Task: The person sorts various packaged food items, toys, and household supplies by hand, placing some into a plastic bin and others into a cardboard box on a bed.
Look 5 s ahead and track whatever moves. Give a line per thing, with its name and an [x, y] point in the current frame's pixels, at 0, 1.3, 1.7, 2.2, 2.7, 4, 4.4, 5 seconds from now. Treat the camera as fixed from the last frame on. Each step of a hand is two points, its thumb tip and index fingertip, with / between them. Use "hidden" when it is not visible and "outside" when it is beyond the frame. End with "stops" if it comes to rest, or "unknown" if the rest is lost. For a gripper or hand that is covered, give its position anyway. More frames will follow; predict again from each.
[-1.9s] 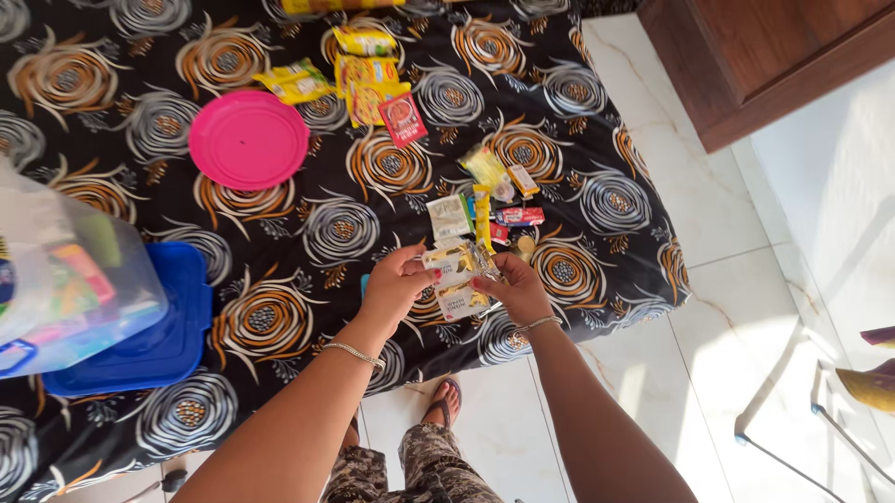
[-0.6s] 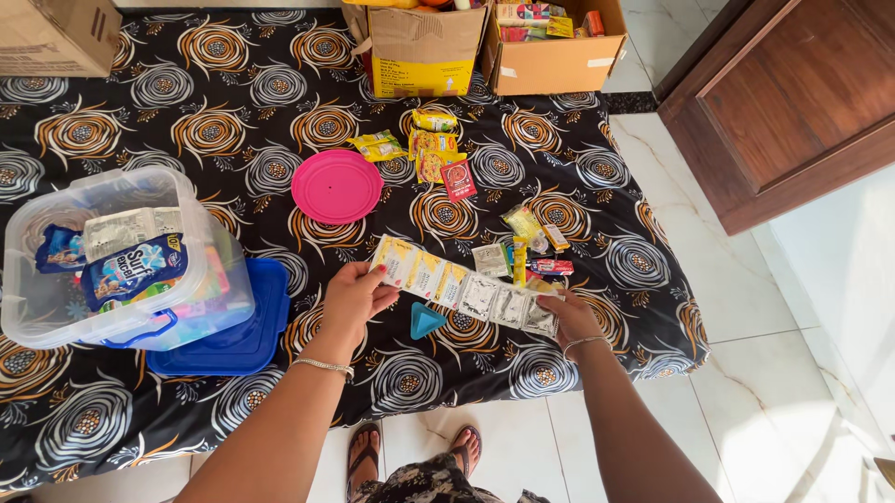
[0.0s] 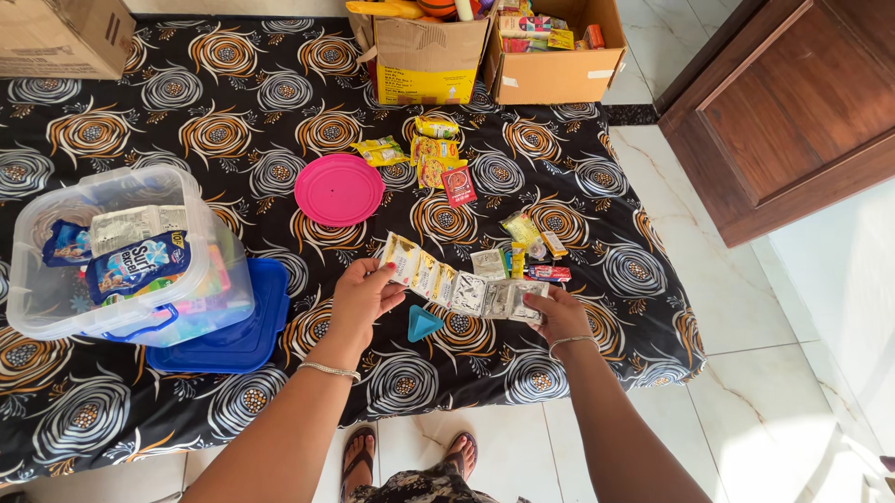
white and yellow sachet strip: [461, 289] [420, 254] [333, 255] [155, 266] [149, 269] [179, 247] stops
green soup packet: [489, 264] [489, 264] [489, 264] [489, 264] [489, 264] [489, 264] [489, 264] [526, 274]
left hand: [390, 265]/[390, 268] [370, 258]/[382, 258] [267, 277]/[278, 271] [52, 299]/[72, 283] [63, 299]/[62, 278] [257, 258]/[261, 250] [441, 252]/[445, 246] [483, 276]/[484, 272]
right hand: [528, 298]/[530, 288] [458, 242]/[443, 232] [371, 241]/[362, 227] [169, 251]/[161, 242] [165, 263]/[166, 240] [351, 260]/[346, 245] [524, 266]/[524, 247] [543, 287]/[538, 274]

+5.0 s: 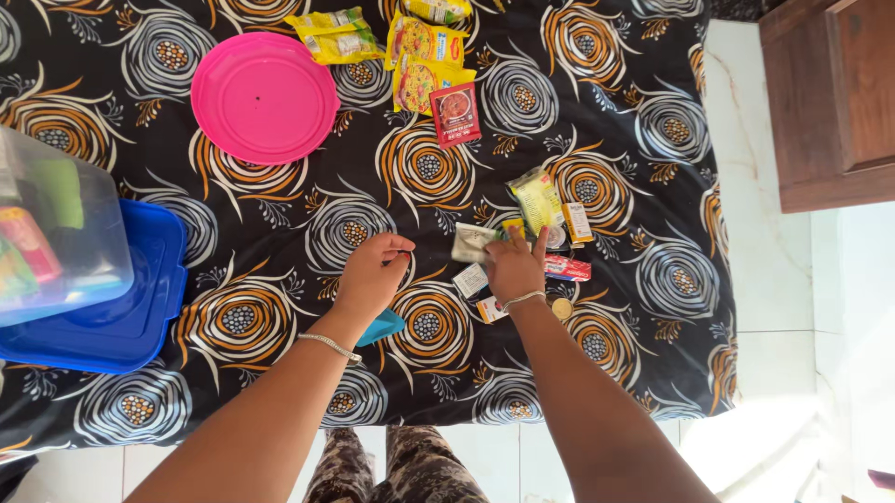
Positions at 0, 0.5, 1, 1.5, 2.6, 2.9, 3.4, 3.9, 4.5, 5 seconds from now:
green soup packet: [475, 243] [453, 235] [298, 224] outside outside stops
small gold jar: [561, 309] [561, 309] [561, 309] [561, 309] [561, 309] [568, 314] [579, 322] [555, 318] [486, 303] [471, 295]
black and red sachet: hidden hidden hidden [516, 259] [516, 259] [516, 259] [516, 259] [527, 277] [542, 301] [551, 289]
left hand: [408, 259]/[411, 251] [411, 242]/[419, 235] [192, 297]/[221, 267] outside outside [318, 264]/[325, 241] [519, 307]/[523, 292] [542, 319]/[526, 299] [499, 311]/[475, 282] [479, 305]/[460, 270]
right hand: [494, 266]/[490, 247] [479, 230]/[468, 222] [334, 279]/[326, 242] outside [108, 241]/[99, 212] [451, 280]/[454, 254] [575, 327]/[593, 302] [567, 336]/[566, 317] [560, 331]/[570, 307] [589, 313]/[571, 294]

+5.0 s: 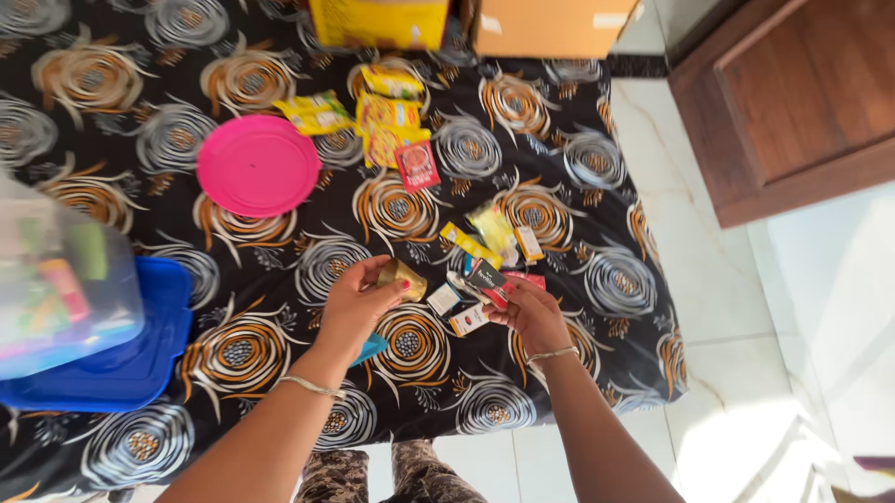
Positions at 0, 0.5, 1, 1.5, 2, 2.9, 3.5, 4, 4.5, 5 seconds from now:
small gold jar: [401, 279] outside outside outside hidden hidden hidden hidden hidden hidden
black and red sachet: [491, 284] [353, 216] outside outside outside stops
long yellow stick packet: [470, 245] [470, 245] [470, 245] [470, 245] [470, 245] [470, 245] [464, 266] [464, 266] [483, 265] [483, 265]
small bottle with translucent cap: [509, 256] [509, 256] [509, 256] [509, 256] [509, 256] [509, 256] [509, 256] [509, 256] [517, 273] [485, 272]
left hand: [403, 283]/[392, 261] [94, 282]/[83, 243] outside outside outside [411, 287]/[411, 274] [415, 297]/[415, 289] [451, 282]/[442, 274] [452, 284]/[456, 279] [457, 284]/[457, 272]
right hand: [513, 292]/[499, 280] [377, 229]/[370, 203] outside/[5, 278] outside outside [522, 291]/[525, 275] [488, 294]/[497, 280] [477, 306]/[488, 304] [516, 292]/[511, 267] [504, 288]/[503, 269]

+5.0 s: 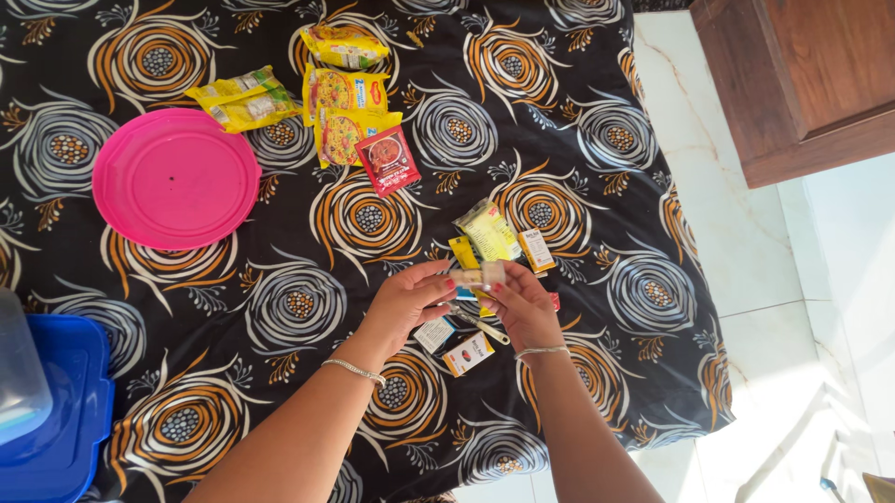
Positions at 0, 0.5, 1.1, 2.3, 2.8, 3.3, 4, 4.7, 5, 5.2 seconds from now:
long yellow stick packet: [467, 260] [470, 260] [484, 252] [486, 257] [264, 240] outside outside stops
small bottle with translucent cap: [478, 277] [414, 253] [384, 248] [171, 253] outside outside outside outside stops
left hand: [446, 282]/[446, 266] [406, 268]/[402, 256] [354, 255]/[364, 248] [134, 327]/[118, 313] outside outside outside [28, 150]/[55, 136] [228, 140]/[242, 132] [252, 158]/[261, 151]
right hand: [499, 287]/[498, 263] [479, 290]/[489, 267] [513, 284]/[520, 262] [585, 315]/[580, 278] [311, 309]/[309, 259] outside outside [307, 188]/[309, 173] [429, 155]/[431, 144] [407, 174]/[420, 157]

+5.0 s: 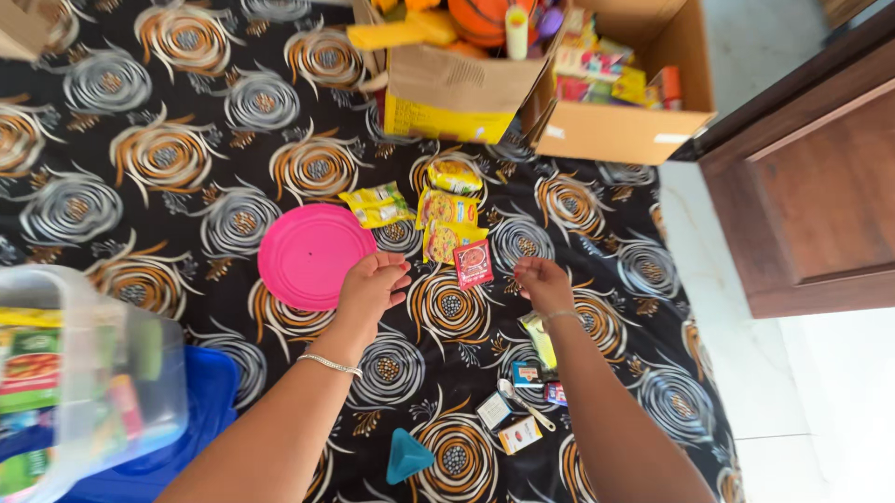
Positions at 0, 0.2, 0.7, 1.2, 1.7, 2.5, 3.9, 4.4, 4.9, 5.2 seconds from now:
red masala sachet pair: [473, 263] [473, 263] [453, 285] [491, 293] [450, 440] outside outside outside outside outside
left hand: [398, 268]/[404, 262] [399, 275]/[402, 269] [386, 291]/[389, 285] [419, 285]/[427, 275] [410, 353]/[432, 333] [534, 480]/outside outside outside outside outside
right hand: [521, 274]/[521, 264] [488, 280]/[497, 266] [456, 291]/[470, 287] [505, 292]/[501, 273] [488, 394]/[485, 369] outside outside outside outside outside

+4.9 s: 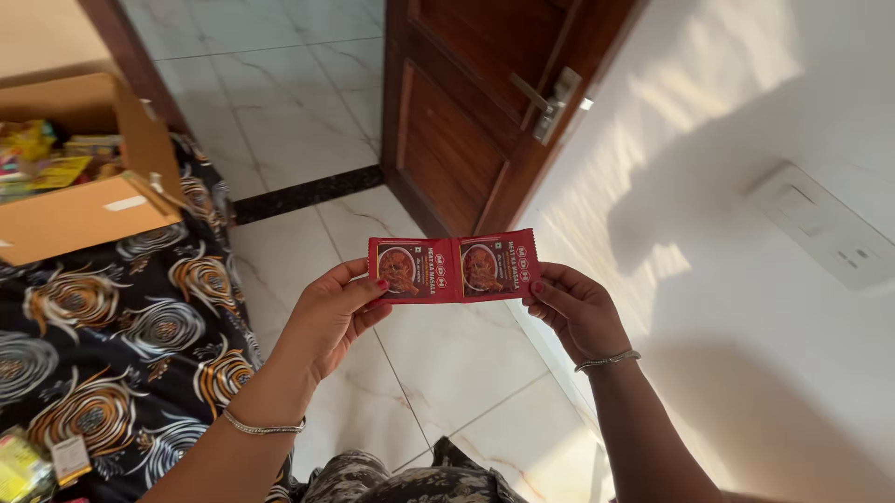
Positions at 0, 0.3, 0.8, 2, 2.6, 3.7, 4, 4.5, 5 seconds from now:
red masala sachet pair: [454, 268] [387, 186] [289, 76] [71, 103] outside outside stops
left hand: [376, 283]/[382, 266] [319, 206]/[319, 195] [226, 92]/[221, 85] [56, 117]/[38, 121] [0, 154]/outside outside outside outside outside
right hand: [540, 284]/[530, 272] [464, 180]/[453, 171] [357, 62]/[348, 60] [106, 49]/[94, 51] [23, 85]/[9, 89] outside outside outside outside

